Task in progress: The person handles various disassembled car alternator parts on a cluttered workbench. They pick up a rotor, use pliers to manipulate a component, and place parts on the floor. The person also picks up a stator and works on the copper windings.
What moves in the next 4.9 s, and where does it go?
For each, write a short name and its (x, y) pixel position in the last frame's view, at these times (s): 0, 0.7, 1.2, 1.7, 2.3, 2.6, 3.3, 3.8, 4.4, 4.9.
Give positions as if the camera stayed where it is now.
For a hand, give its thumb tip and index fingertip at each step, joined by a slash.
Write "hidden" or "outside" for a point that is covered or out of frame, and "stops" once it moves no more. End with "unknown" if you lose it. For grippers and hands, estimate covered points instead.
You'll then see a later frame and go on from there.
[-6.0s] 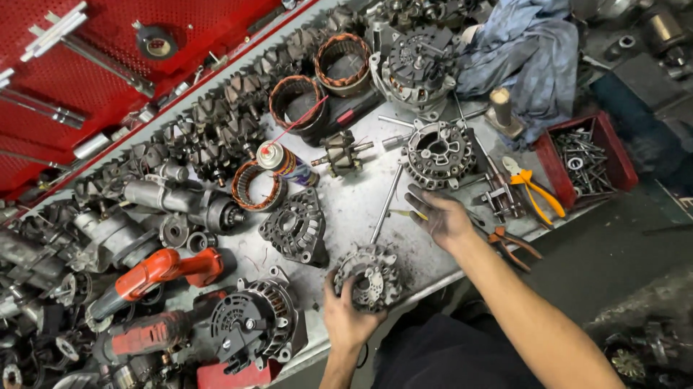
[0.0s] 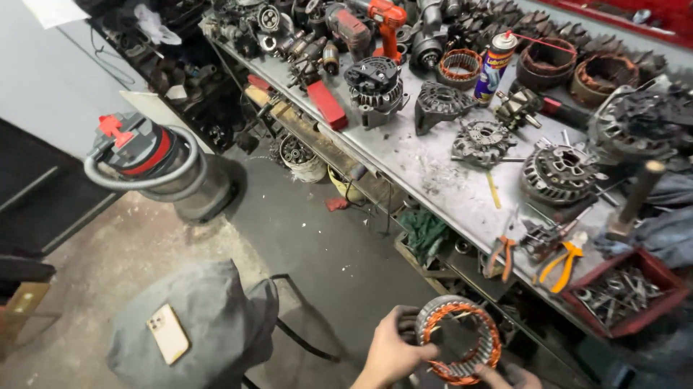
copper-wound stator ring: (459, 339) (450, 206) (443, 183) (436, 195) (446, 200) (438, 206) (453, 199) (454, 170) (454, 182) (457, 187)
left hand: (434, 349)/(421, 314) (421, 169)/(407, 165) (420, 166)/(428, 164) (419, 186)/(417, 190) (423, 190)/(419, 190) (424, 215)/(418, 211) (442, 195)/(442, 197) (427, 171)/(445, 170) (429, 183)/(437, 182) (430, 190)/(439, 190)
right hand: (483, 369)/(492, 360) (466, 220)/(464, 223) (453, 205)/(460, 210) (448, 202)/(458, 207) (463, 213)/(473, 212) (457, 211)/(468, 211) (472, 210)/(478, 212) (487, 205)/(497, 208) (419, 199)/(433, 198) (423, 197)/(442, 196)

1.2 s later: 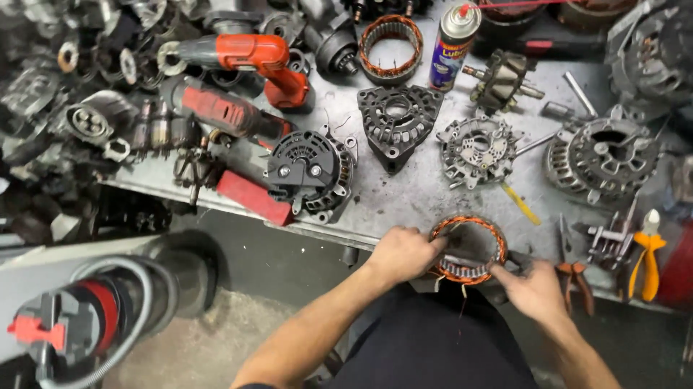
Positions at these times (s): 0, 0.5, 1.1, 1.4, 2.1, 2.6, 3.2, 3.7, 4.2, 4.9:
copper-wound stator ring: (468, 250) (467, 265) (479, 262) (474, 273) (486, 254) (480, 242) (479, 240) (482, 237) (487, 232) (491, 235)
left hand: (435, 256)/(440, 243) (440, 262)/(437, 262) (450, 271)/(442, 266) (467, 297)/(453, 287) (482, 278)/(477, 266) (448, 259)/(468, 246) (450, 255)/(459, 248) (452, 255)/(463, 249) (462, 252)/(474, 244) (463, 253)/(475, 241)
right hand: (493, 267)/(499, 259) (491, 278)/(501, 267) (508, 268)/(514, 252) (503, 274)/(509, 255) (513, 251)/(514, 238) (535, 250)/(542, 237) (456, 293)/(469, 277) (450, 269)/(472, 257) (469, 264)/(478, 254) (463, 263)/(470, 255)

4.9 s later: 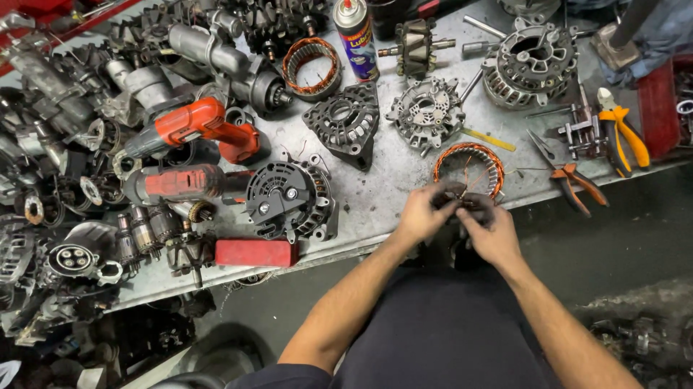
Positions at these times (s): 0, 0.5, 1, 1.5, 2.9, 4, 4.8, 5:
left hand: (455, 203)/(458, 187) (450, 202)/(453, 192) (453, 179)/(449, 169) (463, 203)/(470, 183) (457, 206)/(455, 202) (449, 182)/(452, 170) (442, 160)/(449, 161) (459, 168)/(458, 152)
right hand: (460, 213)/(462, 203) (468, 208)/(466, 204) (477, 204)/(473, 202) (479, 205)/(477, 203) (493, 206)/(496, 190) (493, 207)/(508, 171) (490, 214)/(510, 172) (492, 216)/(510, 171)

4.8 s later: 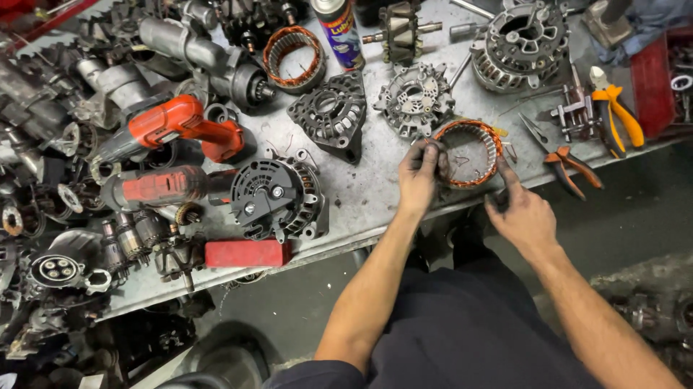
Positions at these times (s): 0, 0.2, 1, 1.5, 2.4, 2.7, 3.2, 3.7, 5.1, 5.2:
left hand: (434, 149)/(442, 150) (452, 157)/(450, 141) (458, 165)/(464, 156) (455, 173)/(463, 162) (452, 176)/(457, 166) (468, 172)/(465, 130) (459, 169)/(458, 160) (453, 170)/(455, 155) (442, 178)/(452, 156) (442, 178)/(451, 162)
right hand: (486, 203)/(504, 159) (487, 204)/(504, 158) (450, 180)/(461, 168) (452, 181)/(461, 165) (452, 189)/(459, 168) (448, 188)/(456, 173) (449, 186)/(457, 180) (453, 189)/(458, 175) (475, 185)/(480, 169) (476, 179)/(479, 168)

